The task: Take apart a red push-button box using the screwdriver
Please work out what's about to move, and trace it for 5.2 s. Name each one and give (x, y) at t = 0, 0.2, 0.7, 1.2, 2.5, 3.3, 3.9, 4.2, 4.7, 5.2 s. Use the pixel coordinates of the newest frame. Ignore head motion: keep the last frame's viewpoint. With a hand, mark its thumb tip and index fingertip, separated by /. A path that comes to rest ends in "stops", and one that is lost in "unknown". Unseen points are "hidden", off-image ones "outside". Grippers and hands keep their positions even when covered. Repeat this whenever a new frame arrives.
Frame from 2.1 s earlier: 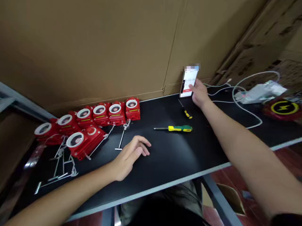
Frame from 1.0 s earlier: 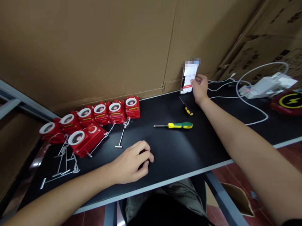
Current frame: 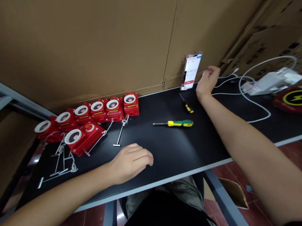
small black and yellow screwdriver: (186, 104) (186, 104) (186, 104) (155, 99) (172, 96) (172, 99) stops
green and yellow screwdriver: (175, 124) (175, 124) (175, 124) (175, 124) (175, 124) (153, 106) (146, 110) (146, 111) (145, 113) (143, 115)
white charging cable: (222, 94) (210, 99) stops
left hand: (146, 158)/(151, 166) (146, 158)/(151, 165) (147, 161)/(151, 168) (144, 162)/(152, 169) (145, 161)/(151, 168) (145, 161)/(151, 169) (147, 163)/(152, 169) (134, 151)/(139, 154) (133, 147)/(139, 147) unknown
right hand: (194, 68)/(193, 67) (216, 53)/(200, 67) (177, 110)/(188, 103) (159, 103)/(158, 104) (178, 94)/(175, 89) (150, 108)/(153, 111) (139, 115)/(148, 116) (139, 118)/(147, 118) (138, 120)/(147, 120) (140, 123)/(145, 121)

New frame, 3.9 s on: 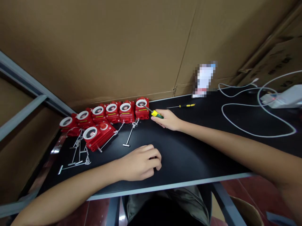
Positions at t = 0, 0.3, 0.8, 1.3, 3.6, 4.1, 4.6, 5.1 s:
green and yellow screwdriver: (156, 114) (155, 115) (155, 117) (152, 119) (155, 119) (158, 116) (158, 108) (162, 107)
metal T-handle key: (129, 136) (129, 136) (129, 136) (129, 136) (129, 136) (129, 136) (129, 136) (150, 149)
white string: (135, 124) (135, 124) (135, 124) (135, 124) (135, 124) (135, 124) (135, 124) (146, 129)
left hand: (152, 165)/(157, 172) (141, 152)/(146, 155) (140, 148)/(146, 149) unknown
right hand: (149, 119)/(156, 121) (148, 121)/(155, 122) (147, 123)/(156, 124) (148, 126)/(154, 124) (148, 126)/(159, 123) (152, 122)/(158, 121) (153, 110)/(157, 114) (158, 112)/(161, 114)

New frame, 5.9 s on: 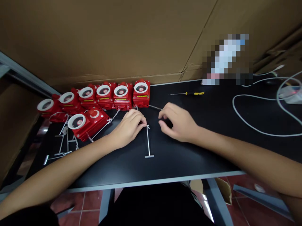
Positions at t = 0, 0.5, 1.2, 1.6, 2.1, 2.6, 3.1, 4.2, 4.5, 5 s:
green and yellow screwdriver: (163, 111) (171, 113) stops
metal T-handle key: (148, 143) (148, 131) (152, 133) (153, 132) (151, 134) (152, 135) (152, 136) (150, 135) stops
white string: (147, 126) (144, 117) (142, 122) (142, 122) (143, 123) (145, 123) (145, 125) (143, 124) (143, 124) (145, 123)
left hand: (146, 124)/(145, 126) (141, 118)/(140, 117) (145, 124)/(143, 119) (148, 123)/(142, 119) (149, 123)/(143, 120) (146, 124)/(147, 125) (144, 124)/(146, 126) (144, 125)/(145, 125) (145, 125)/(145, 127) (143, 124)/(145, 125)
right hand: (159, 121)/(159, 119) (144, 125)/(150, 128) (145, 125)/(147, 122) (145, 123)/(146, 122) (148, 122)/(148, 124) (150, 124)/(151, 125) (151, 124)/(151, 126) (148, 123)/(148, 125) (148, 124)/(148, 126) (151, 124)/(153, 124)

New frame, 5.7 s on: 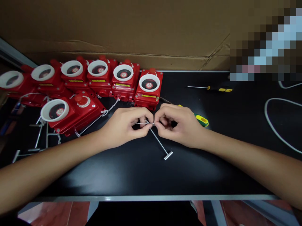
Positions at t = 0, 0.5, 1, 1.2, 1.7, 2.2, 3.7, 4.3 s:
metal T-handle key: (160, 143) (160, 143) (160, 142) (159, 137) (160, 137) (161, 140) (158, 136) (158, 138)
white string: (148, 122) (152, 123) (153, 121) (152, 121) (155, 122) (152, 122) (157, 116) (163, 115)
right hand: (156, 124)/(158, 127) (162, 123)/(166, 125) (165, 120)/(169, 122) (163, 121)/(162, 121) (156, 123)/(157, 122) (158, 123)/(159, 124) (170, 103)/(175, 110) (183, 95)/(186, 102)

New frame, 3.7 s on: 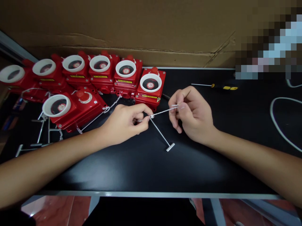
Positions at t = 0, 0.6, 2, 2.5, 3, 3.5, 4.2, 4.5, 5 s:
metal T-handle key: (160, 134) (160, 135) (197, 102) (177, 113) (176, 118) (236, 69) (213, 96) (213, 88) (211, 95)
white string: (159, 113) (165, 112) (147, 151) (145, 151) (145, 151) (145, 151) (139, 148) stops
left hand: (147, 120)/(150, 121) (148, 120)/(149, 122) (144, 130)/(140, 138) (149, 132)/(141, 137) (151, 131)/(141, 137) (149, 131)/(139, 137) (140, 124)/(140, 134) (140, 123)/(139, 133) (140, 123)/(137, 134)
right hand: (174, 100)/(178, 107) (188, 91)/(191, 99) (194, 90)/(204, 103) (167, 110)/(175, 111) (163, 110)/(161, 105) (216, 73)/(211, 94) (211, 100)/(213, 109) (210, 92)/(216, 103) (221, 83)/(212, 80)

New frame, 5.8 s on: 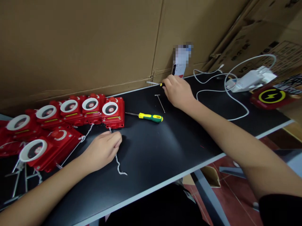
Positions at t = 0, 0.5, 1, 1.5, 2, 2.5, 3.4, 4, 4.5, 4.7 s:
small black and yellow screwdriver: (162, 85) (173, 95) (172, 94) (172, 94) (164, 90) (171, 94) (172, 93) (171, 96) stops
green and yellow screwdriver: (145, 116) (145, 116) (145, 116) (145, 116) (145, 116) (145, 116) (145, 116) (140, 120) (146, 116) (149, 113)
metal T-handle key: (161, 104) (161, 104) (161, 104) (157, 95) stops
white string: (117, 159) (118, 161) (118, 162) (121, 162) (120, 162) (119, 162) (120, 162) (123, 142) (122, 158) (122, 158)
left hand: (115, 141)/(113, 150) (115, 141)/(114, 151) (116, 142)/(114, 151) (117, 142)/(117, 151) (117, 141)/(117, 151) (116, 142)/(116, 151) (116, 142)/(116, 151) (135, 175)/(136, 181) (106, 141)/(112, 140) (108, 139)/(111, 140)
right hand: (163, 88)/(162, 87) (170, 98)/(174, 97) (165, 101)/(174, 103) (160, 99)/(163, 99) (165, 92)/(172, 91) (171, 99)/(178, 102) (173, 95)/(182, 95) (137, 131)/(143, 133) (143, 118)/(145, 113) (146, 113)/(147, 111)

